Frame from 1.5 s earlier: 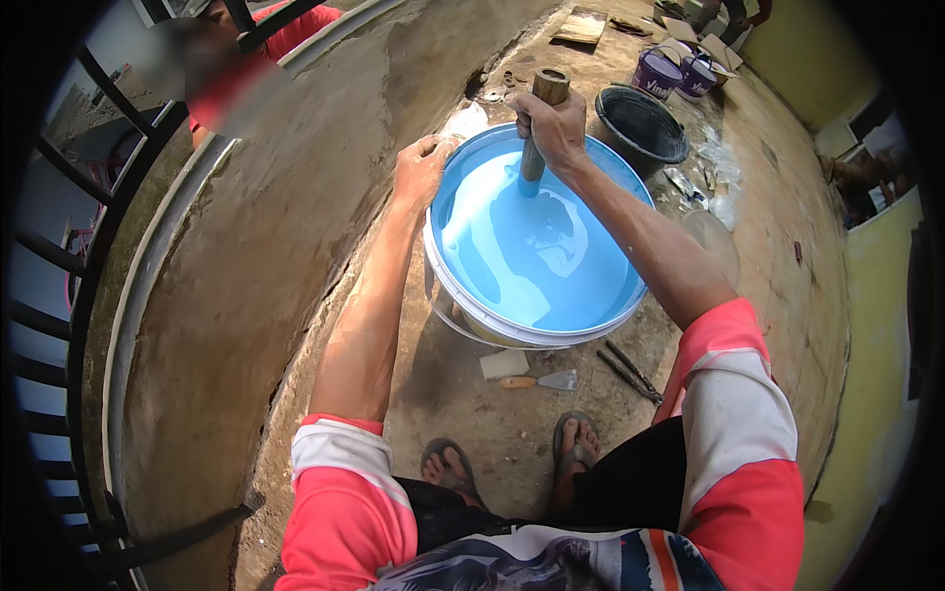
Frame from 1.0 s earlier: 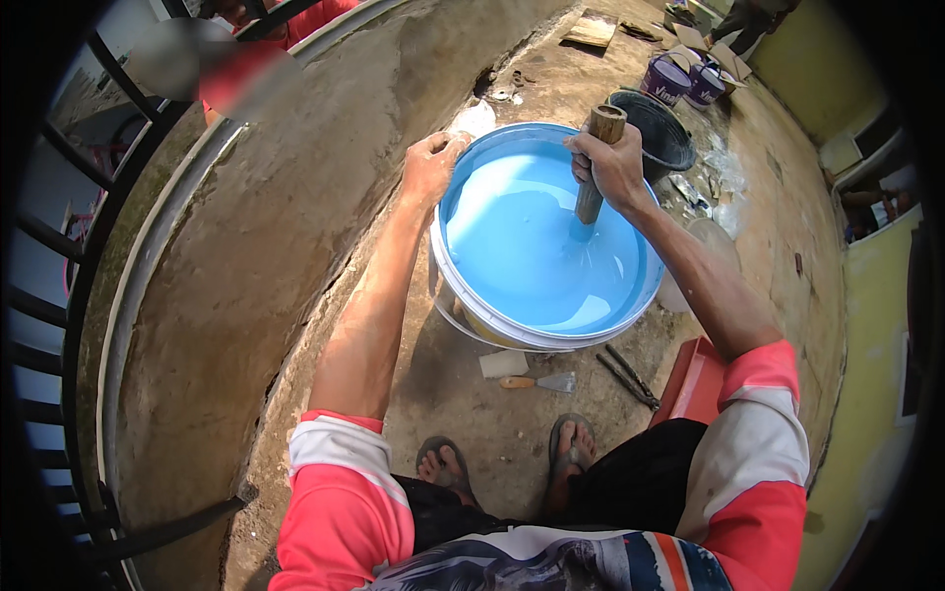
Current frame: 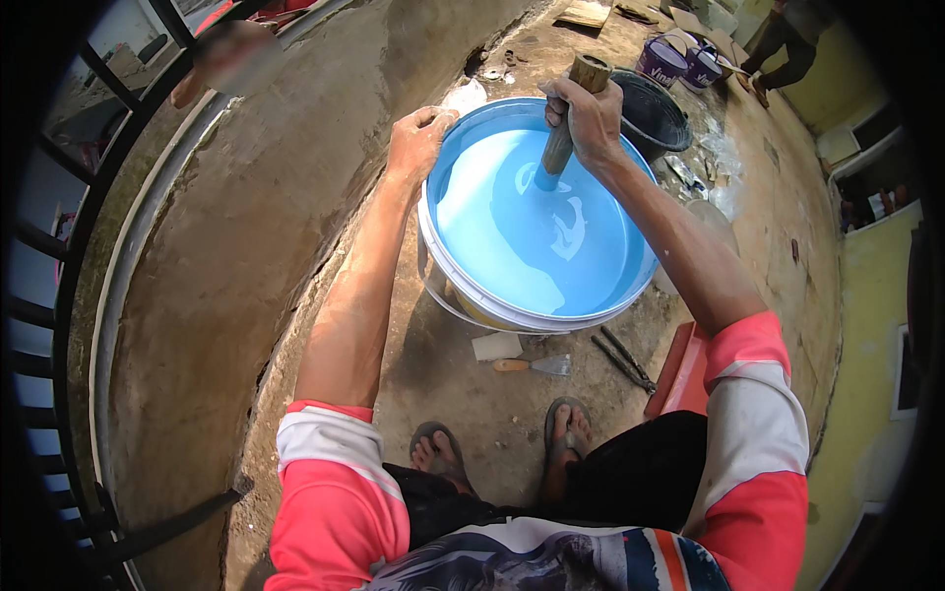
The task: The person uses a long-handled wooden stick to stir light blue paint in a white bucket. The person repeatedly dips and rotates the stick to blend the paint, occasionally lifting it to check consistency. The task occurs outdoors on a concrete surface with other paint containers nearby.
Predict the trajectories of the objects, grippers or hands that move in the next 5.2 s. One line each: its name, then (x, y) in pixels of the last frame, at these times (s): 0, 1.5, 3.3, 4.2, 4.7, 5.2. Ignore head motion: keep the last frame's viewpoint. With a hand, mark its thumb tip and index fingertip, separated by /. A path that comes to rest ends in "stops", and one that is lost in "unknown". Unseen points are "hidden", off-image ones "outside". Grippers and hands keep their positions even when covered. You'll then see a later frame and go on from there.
wooden bamboo stirring stick: (567, 127) (591, 125) (571, 146) (586, 131) (588, 128) (512, 135)
left hand: (454, 114)/(456, 118) (444, 114)/(453, 118) (442, 120)/(448, 122) (586, 65)/(552, 18) outside (526, 38)/(513, 48)
right hand: (546, 83)/(559, 95) (570, 86)/(580, 99) (534, 120)/(545, 120) (541, 52)/(546, 33) outside (691, 30)/(677, 19)

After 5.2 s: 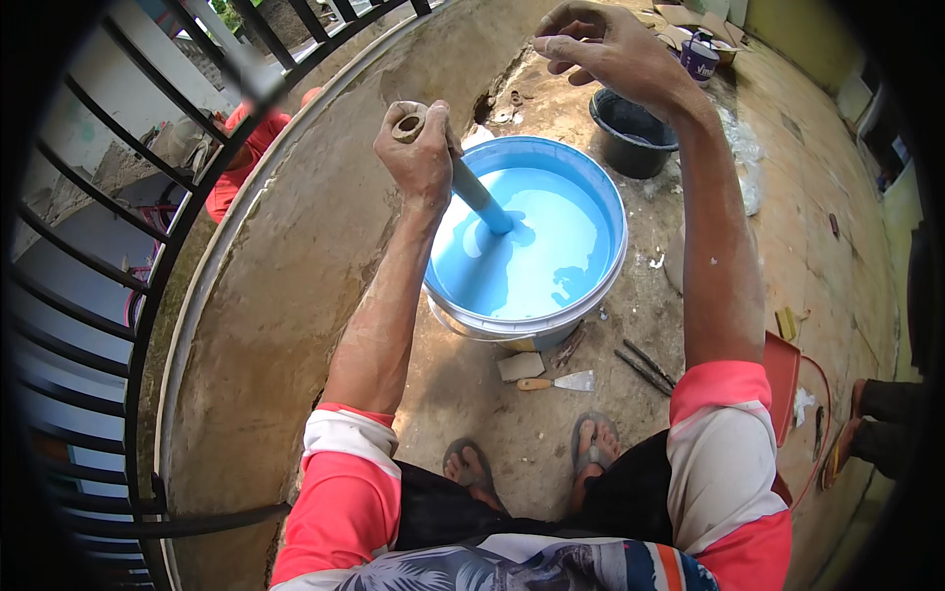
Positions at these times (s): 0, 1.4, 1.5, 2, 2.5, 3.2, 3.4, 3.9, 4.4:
wooden bamboo stirring stick: (459, 177) (543, 201) (516, 215) (543, 191) (509, 174) (498, 185) (477, 231) (499, 181) (473, 177)
left hand: (450, 98)/(441, 110) (545, 152)/(534, 154) (533, 167)/(522, 170) (548, 148)/(536, 149) (521, 134)/(510, 134) (499, 148)/(486, 150) (460, 186)/(448, 189) (496, 139)/(486, 144) (480, 133)/(473, 135)
right hand: (547, 38)/(550, 31) (556, 112)/(565, 109) (555, 113)/(565, 110) (583, 112)/(591, 111) (589, 105)/(594, 105) (564, 116)/(571, 128) (554, 120)/(557, 137) (543, 118)/(552, 122) (545, 113)/(550, 118)

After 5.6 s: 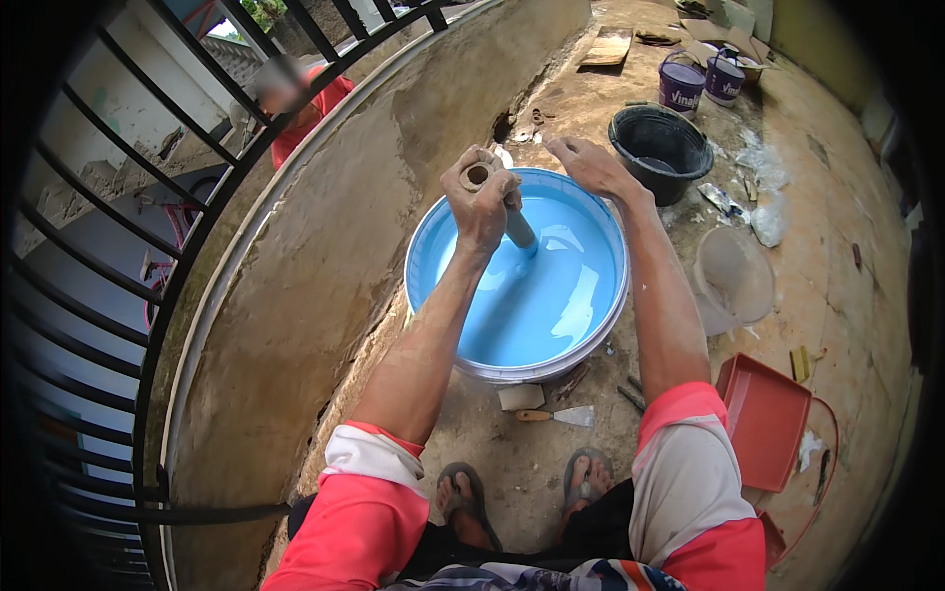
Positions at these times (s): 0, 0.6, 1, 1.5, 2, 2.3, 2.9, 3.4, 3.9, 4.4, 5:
wooden bamboo stirring stick: (508, 217) (537, 215) (472, 218) (445, 253) (505, 258) (455, 231) (454, 237) (483, 258) (515, 207) (463, 207) (470, 227)
left hand: (511, 178)/(500, 179) (543, 180)/(534, 181) (496, 170)/(487, 171) (454, 208)/(447, 207) (507, 217)/(496, 216) (469, 184)/(460, 185) (471, 188)/(462, 191) (492, 209)/(481, 211) (518, 161)/(509, 162) (461, 158)/(455, 161) (480, 178)/(470, 181)
right hand: (551, 141)/(561, 147) (555, 142)/(565, 147) (562, 138)/(572, 148) (569, 128)/(573, 142) (570, 129)/(576, 145) (571, 128)/(574, 143) (573, 129)/(574, 145) (572, 126)/(574, 145) (568, 129)/(571, 146) stops

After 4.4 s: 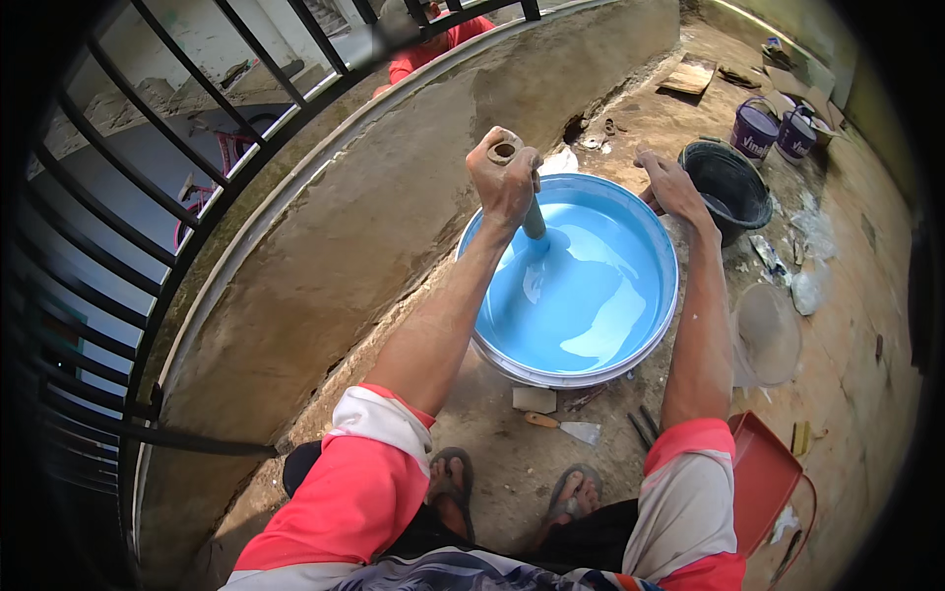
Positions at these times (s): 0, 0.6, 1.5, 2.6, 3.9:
wooden bamboo stirring stick: (524, 204) (528, 225) (582, 214) (519, 228) (524, 239)
left hand: (532, 155)/(526, 157) (548, 179)/(538, 180) (596, 164)/(587, 163) (539, 177)/(530, 179) (539, 189)/(531, 188)

